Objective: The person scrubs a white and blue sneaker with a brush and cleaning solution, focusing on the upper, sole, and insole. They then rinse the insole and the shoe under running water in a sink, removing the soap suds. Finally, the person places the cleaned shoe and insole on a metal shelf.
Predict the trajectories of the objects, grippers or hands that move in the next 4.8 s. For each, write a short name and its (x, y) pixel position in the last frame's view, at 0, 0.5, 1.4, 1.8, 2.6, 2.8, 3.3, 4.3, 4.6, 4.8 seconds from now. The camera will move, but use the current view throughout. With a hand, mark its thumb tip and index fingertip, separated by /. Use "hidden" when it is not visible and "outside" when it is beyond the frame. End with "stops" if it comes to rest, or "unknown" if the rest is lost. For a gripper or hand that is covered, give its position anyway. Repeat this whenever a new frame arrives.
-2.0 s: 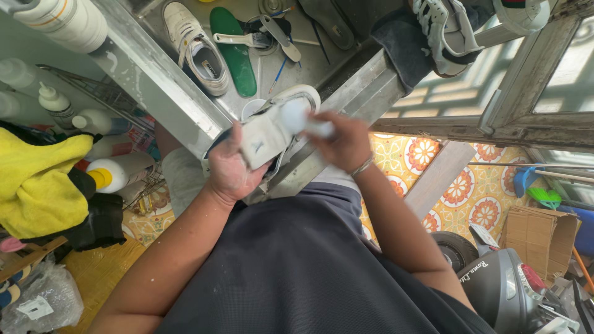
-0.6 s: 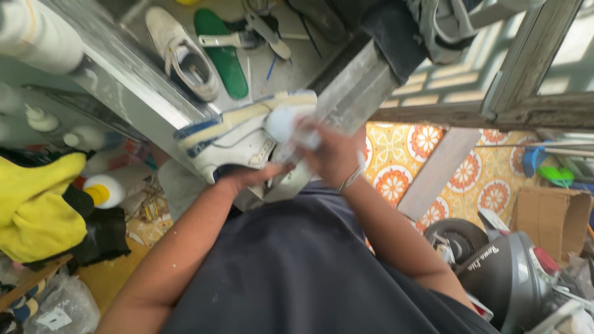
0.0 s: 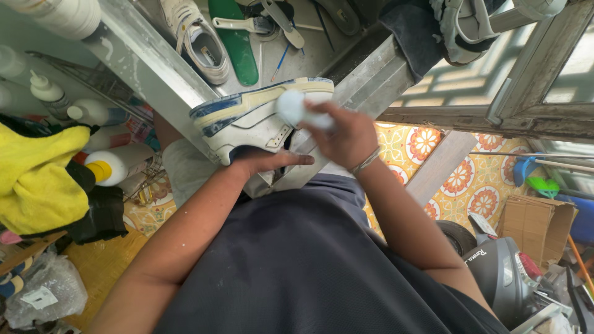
white and blue sneaker: (258, 121) (256, 123) (224, 119) (239, 145) (263, 151) (262, 145) (263, 151) (262, 145) stops
pale blue scrub brush: (300, 111) (292, 137) (300, 95) (303, 74) (275, 120) (301, 95) (274, 120) (286, 113) (284, 123) (294, 116)
left hand: (306, 163)/(288, 113) (306, 161)/(300, 126) (220, 138)/(225, 109) (245, 146)/(248, 129) (280, 144)/(284, 113) (276, 146)/(281, 114) (275, 145)/(275, 109) (275, 145)/(273, 105) (272, 143)/(271, 102) (273, 143)/(274, 110)
right hand: (302, 127)/(307, 105) (301, 150)/(301, 127) (250, 119)/(255, 104) (314, 104)/(308, 71) (286, 129)/(294, 114) (293, 109)/(304, 94) (282, 136)/(288, 118) (291, 129)/(299, 113) (290, 135)/(297, 121) (297, 129)/(306, 113)

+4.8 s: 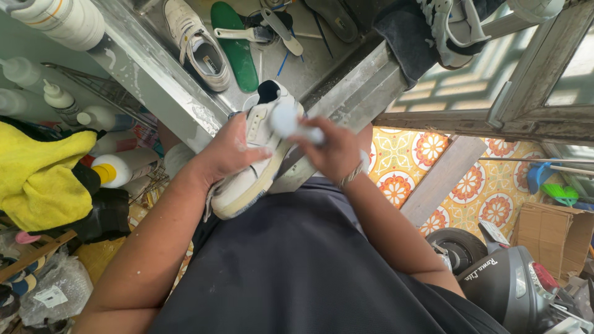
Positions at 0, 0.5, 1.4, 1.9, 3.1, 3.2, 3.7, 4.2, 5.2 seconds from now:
white and blue sneaker: (258, 153) (259, 149) (277, 134) (285, 124) (275, 123) (270, 119) (269, 123) (266, 111) (270, 124)
pale blue scrub brush: (292, 124) (310, 104) (343, 90) (329, 94) (323, 118) (310, 131) (306, 129) (278, 158) (301, 122)
left hand: (272, 151)/(274, 119) (269, 154)/(273, 118) (265, 160)/(271, 127) (288, 158)/(283, 127) (286, 155)/(287, 141) (281, 160)/(285, 140) (289, 162)/(281, 135) (282, 172)/(266, 149) (285, 173)/(274, 133)
right hand: (296, 138)/(305, 122) (302, 122)/(312, 111) (338, 110)/(352, 96) (336, 109)/(324, 106) (317, 138)/(331, 123) (313, 140)/(325, 123) (302, 146)/(311, 129) (288, 171)/(293, 149) (298, 140)/(309, 127)

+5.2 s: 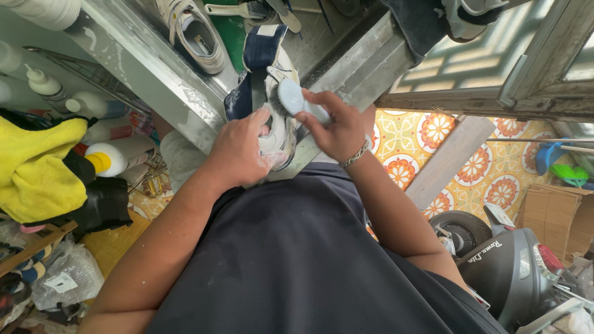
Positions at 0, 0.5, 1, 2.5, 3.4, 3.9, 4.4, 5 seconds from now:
white and blue sneaker: (265, 104) (266, 99) (269, 88) (258, 89) (265, 75) (254, 86) (246, 86) (191, 91)
pale blue scrub brush: (298, 101) (293, 102) (279, 122) (296, 125) (274, 117) (305, 84) (337, 51) (309, 53)
left hand: (282, 155)/(269, 114) (283, 151)/(276, 113) (281, 153)/(279, 124) (275, 138)/(276, 113) (232, 83)/(262, 80) (226, 97)/(243, 80) (263, 115)/(257, 93) (225, 164)/(189, 146)
right hand: (295, 120)/(306, 106) (293, 121)/(298, 98) (288, 127)/(296, 104) (302, 133)/(314, 113) (283, 133)/(299, 106) (294, 106)/(311, 84) (333, 78)/(349, 50) (271, 94)/(266, 85)

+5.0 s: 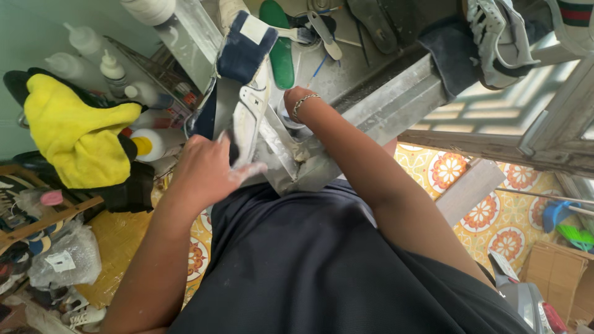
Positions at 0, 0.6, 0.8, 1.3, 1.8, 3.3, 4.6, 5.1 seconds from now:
white and blue sneaker: (241, 100) (253, 104) (288, 115) (322, 108) (319, 122) (326, 123) (325, 125) (320, 123)
pale blue scrub brush: (349, 86) (328, 84) (322, 105) (318, 133) (348, 114) (368, 117) (369, 119) (341, 145)
left hand: (257, 169)/(228, 148) (260, 163)/(258, 120) (289, 154)/(292, 123) (317, 161)/(317, 127) (316, 166)/(317, 134) (326, 130)/(322, 131) (338, 143)/(332, 131) (325, 145)/(333, 134)
right hand: (300, 114)/(297, 106) (340, 119)/(338, 76) (335, 133)/(334, 100) (323, 150)/(332, 132) (351, 131)/(359, 114) (331, 141)/(345, 121) (337, 142)/(357, 118) (352, 160)/(353, 145)

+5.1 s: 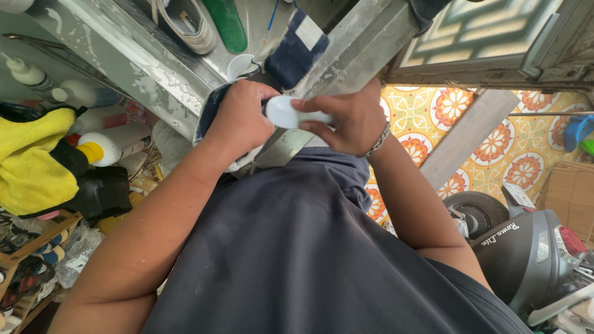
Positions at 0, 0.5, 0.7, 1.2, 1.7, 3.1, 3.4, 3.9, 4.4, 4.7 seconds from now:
white and blue sneaker: (265, 91) (263, 84) (264, 95) (214, 101) (237, 117) (196, 151) (212, 153) (206, 127) (213, 83) (270, 59)
pale blue scrub brush: (293, 113) (330, 79) (329, 79) (259, 64) (260, 62) (211, 134) (197, 133) (226, 84) (267, 62) (321, 74)
white insole: hidden (263, 84) (254, 100) (231, 106) hidden hidden hidden (237, 126) (246, 97) (291, 74)
left hand: (277, 116)/(284, 100) (288, 113)/(275, 113) (277, 153)/(247, 146) (259, 168)/(265, 150) (197, 122)/(196, 68) (196, 163)/(192, 159) (196, 162)/(191, 159) (167, 147)/(169, 147) (162, 125)/(144, 96) (291, 131)/(258, 90)
right hand: (311, 128)/(307, 110) (333, 94)/(339, 73) (326, 97)/(335, 83) (264, 114)/(259, 73) (268, 102)/(250, 71) (243, 150)/(201, 112) (220, 144)/(189, 116) (239, 125)/(240, 95) (255, 96)/(267, 77) (302, 99)/(317, 82)

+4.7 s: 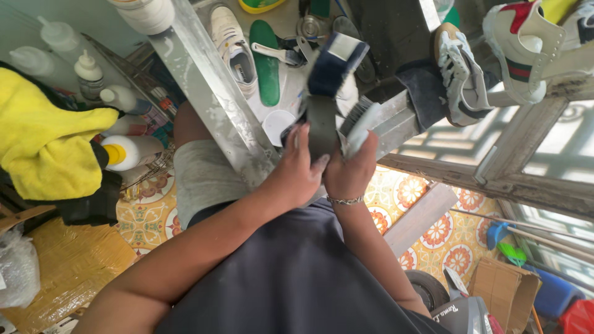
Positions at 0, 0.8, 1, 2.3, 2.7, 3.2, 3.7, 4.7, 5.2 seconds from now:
white and blue sneaker: (327, 107) (321, 137) (310, 145) (241, 45) (247, 45) (298, 81) (316, 102) stops
pale blue scrub brush: (359, 125) (343, 140) (341, 137) hidden hidden (330, 125) (318, 141) (322, 140) (312, 144)
white insole: (321, 122) (307, 127) (286, 127) hidden (270, 61) stops
left hand: (326, 159)/(310, 125) (327, 120)/(310, 123) (316, 104)/(295, 113) (212, 52)/(241, 47) (216, 47)/(251, 47) (290, 66)/(299, 78) (314, 86)/(318, 99) stops
right hand: (340, 139)/(356, 130) (330, 148)/(339, 135) (331, 145)/(339, 133) (274, 110)/(271, 96) (262, 110)/(257, 98) (335, 142)/(339, 124) (320, 148)/(329, 140) (323, 143)/(329, 131) (316, 155)/(319, 137)

